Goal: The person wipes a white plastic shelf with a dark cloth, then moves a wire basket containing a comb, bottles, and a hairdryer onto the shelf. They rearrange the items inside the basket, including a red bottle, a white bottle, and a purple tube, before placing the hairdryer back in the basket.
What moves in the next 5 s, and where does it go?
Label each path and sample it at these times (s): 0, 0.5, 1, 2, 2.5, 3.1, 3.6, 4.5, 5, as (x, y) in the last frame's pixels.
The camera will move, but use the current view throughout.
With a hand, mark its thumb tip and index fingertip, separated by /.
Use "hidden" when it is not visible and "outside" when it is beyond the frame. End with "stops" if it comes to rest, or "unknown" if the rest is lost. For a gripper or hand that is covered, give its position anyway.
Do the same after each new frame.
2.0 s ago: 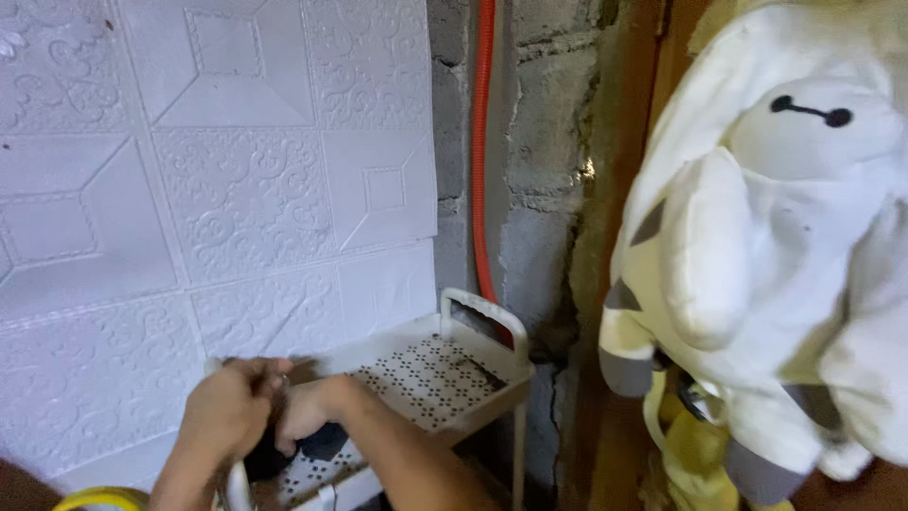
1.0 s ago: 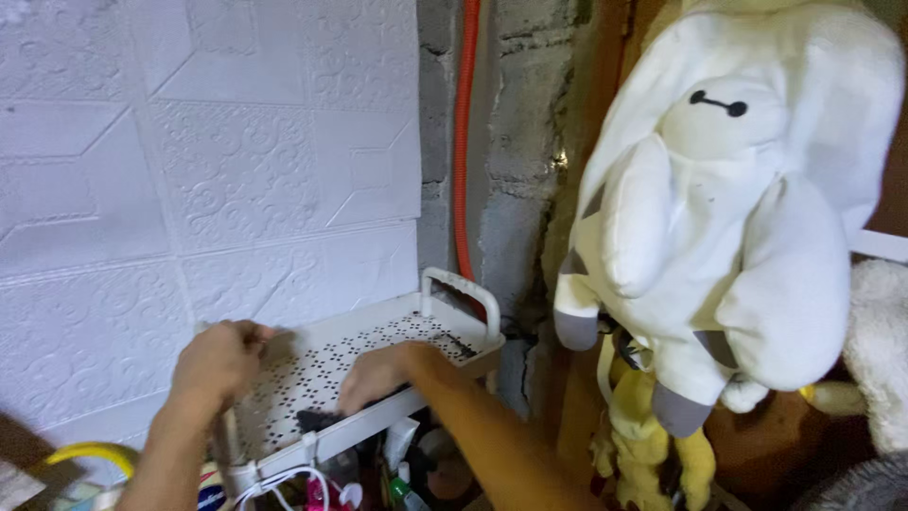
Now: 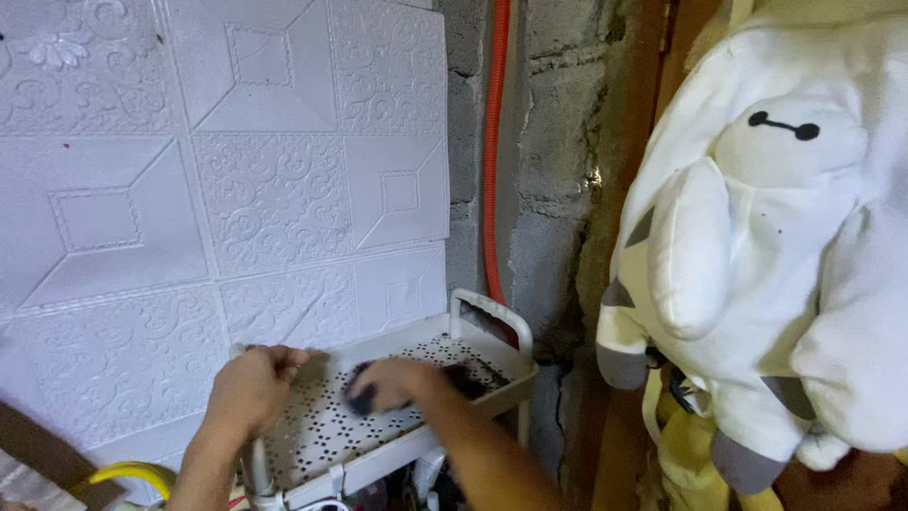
dark cloth: (363, 393) (401, 342) (426, 358) (454, 379) (413, 350) (433, 314) (345, 356) (357, 397) (307, 451)
right hand: (371, 413)/(347, 402) (406, 324)/(395, 312) (447, 374)/(428, 348) (473, 382)/(459, 381) (407, 339)/(396, 325) (425, 317)/(437, 298) (359, 377)/(333, 348) (352, 361)/(331, 349) (318, 454)/(291, 447)

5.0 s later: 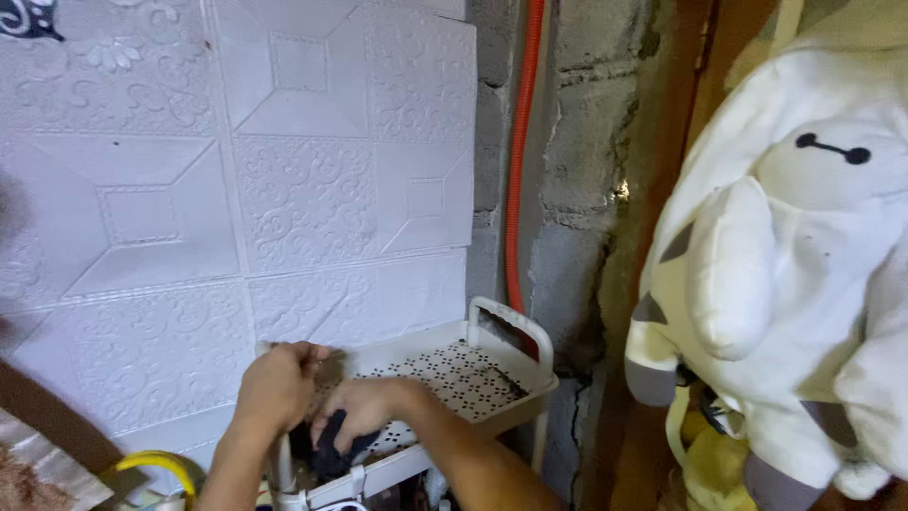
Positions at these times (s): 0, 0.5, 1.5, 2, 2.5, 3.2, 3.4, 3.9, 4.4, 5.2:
dark cloth: (332, 447) (322, 416) (479, 352) (439, 402) (460, 385) (333, 452) (331, 449) (333, 448) (323, 455) (382, 438)
right hand: (342, 451)/(317, 441) (340, 437)/(328, 414) (486, 372)/(468, 367) (442, 412)/(441, 411) (460, 390)/(447, 373) (340, 453)/(314, 439) (328, 448)/(309, 444) (339, 439)/(337, 444) (321, 447)/(322, 455) (403, 447)/(400, 438)

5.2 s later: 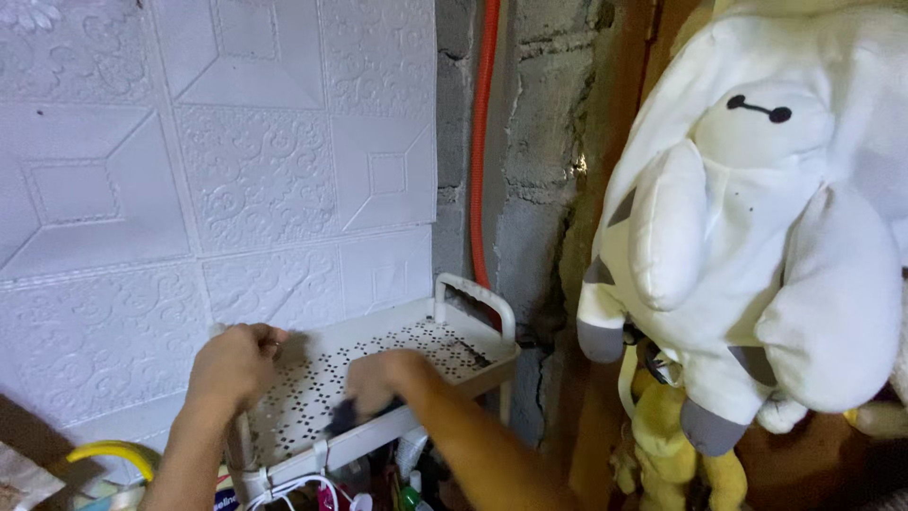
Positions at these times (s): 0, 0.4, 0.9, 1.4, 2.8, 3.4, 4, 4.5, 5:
dark cloth: (345, 414) (345, 401) (331, 382) (421, 326) (432, 350) (397, 378) (429, 351) (395, 371) (423, 364)
right hand: (366, 422)/(364, 413) (385, 394)/(365, 390) (339, 409)/(325, 400) (436, 329)/(436, 327) (462, 338)/(435, 333) (427, 368)/(405, 367) (450, 340)/(445, 334) (431, 349)/(420, 346) (408, 372)/(402, 351)

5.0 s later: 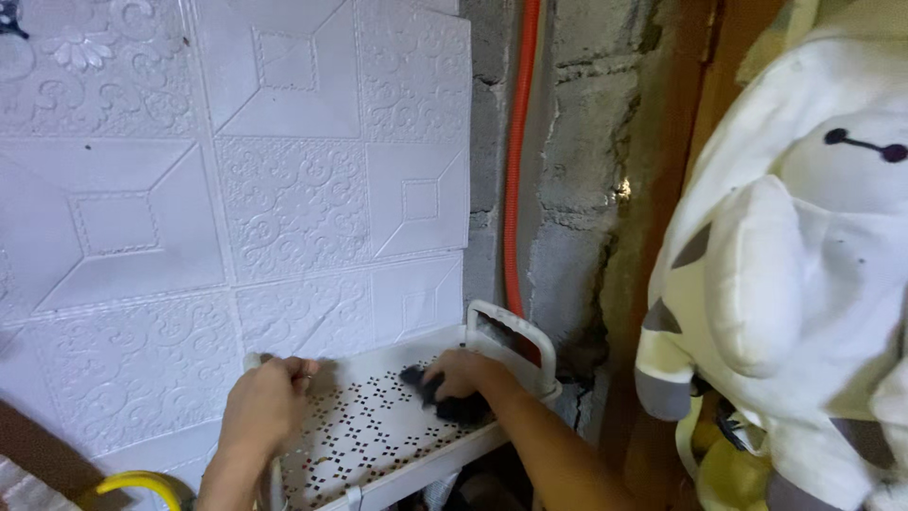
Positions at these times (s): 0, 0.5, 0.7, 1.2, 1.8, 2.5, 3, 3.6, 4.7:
dark cloth: (448, 400) (442, 397) (435, 397) (428, 401) (442, 402) (393, 426) (467, 375) (443, 363) (313, 490)
left hand: (303, 374)/(309, 369) (304, 389)/(310, 377) (299, 385)/(300, 380) (290, 390)/(294, 381) (290, 390)/(298, 382) (288, 378)/(289, 372) (294, 379)/(299, 371) (301, 377)/(303, 372) (289, 391)/(292, 380)
right hand: (433, 410)/(425, 386) (446, 367)/(446, 351) (433, 373)/(444, 350) (434, 382)/(434, 365) (436, 381)/(435, 366) (402, 446)/(361, 420) (451, 375)/(448, 352) (433, 362)/(438, 327) (312, 495)/(314, 491)

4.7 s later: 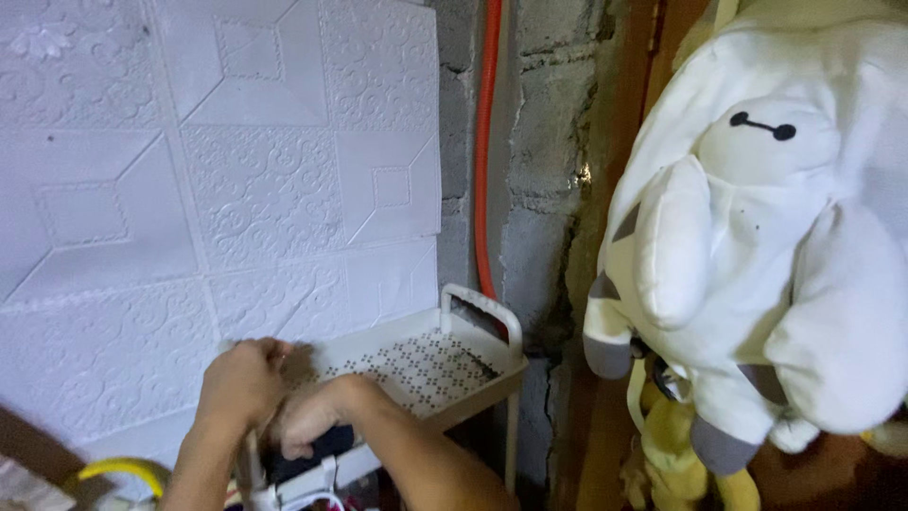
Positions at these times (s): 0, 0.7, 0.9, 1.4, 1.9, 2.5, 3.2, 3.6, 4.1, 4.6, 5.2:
dark cloth: (305, 450) (398, 408) (465, 360) (423, 386) (364, 409) (320, 431) (286, 345) (272, 337) (231, 355) outside hidden
left hand: (280, 362)/(283, 352) (276, 356)/(284, 348) (281, 355)/(286, 350) (277, 355)/(283, 350) (276, 357)/(283, 349) (277, 355)/(284, 346) (254, 346)/(259, 327) (237, 336)/(237, 316) (189, 354)/(197, 336) outside unknown
right hand: (304, 454)/(306, 452) (415, 371)/(405, 377) (450, 318)/(436, 313) (421, 381)/(430, 348) (371, 412)/(355, 408) (333, 439)/(294, 438) (284, 338)/(274, 314) (264, 310)/(268, 293) (217, 326)/(218, 309) outside unknown

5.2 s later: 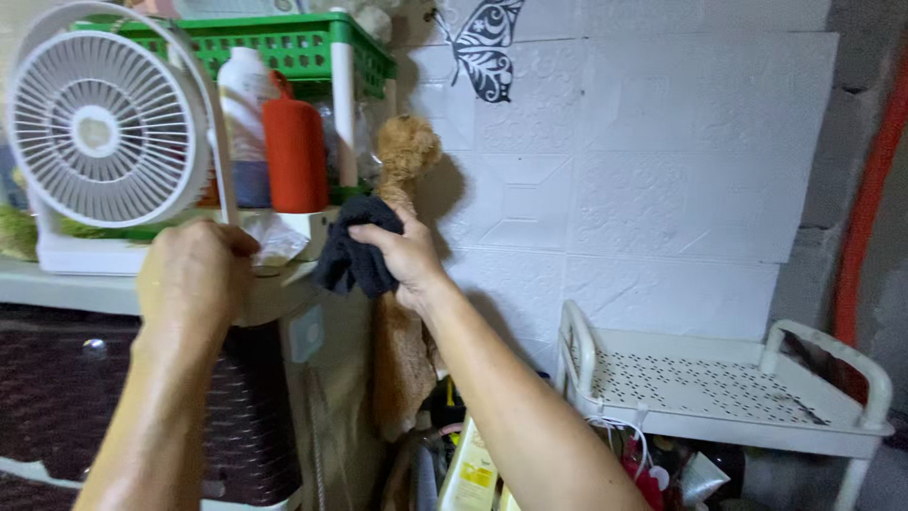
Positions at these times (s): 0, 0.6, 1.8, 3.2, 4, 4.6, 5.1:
dark cloth: (356, 248) (361, 267) (492, 393) (558, 381) (552, 366) (561, 346) (586, 319)
left hand: (239, 254)/(254, 245) (304, 253)/(289, 232) (502, 293)/(499, 283) (542, 321)/(540, 307) (523, 299)/(523, 302) (515, 333)/(527, 311) (542, 292)/(537, 279)
right hand: (355, 230)/(358, 209) (360, 230)/(357, 220) (503, 345)/(505, 344) (609, 277)/(603, 294) (613, 314)/(609, 296) (608, 356)/(603, 332) (656, 299)/(654, 272)

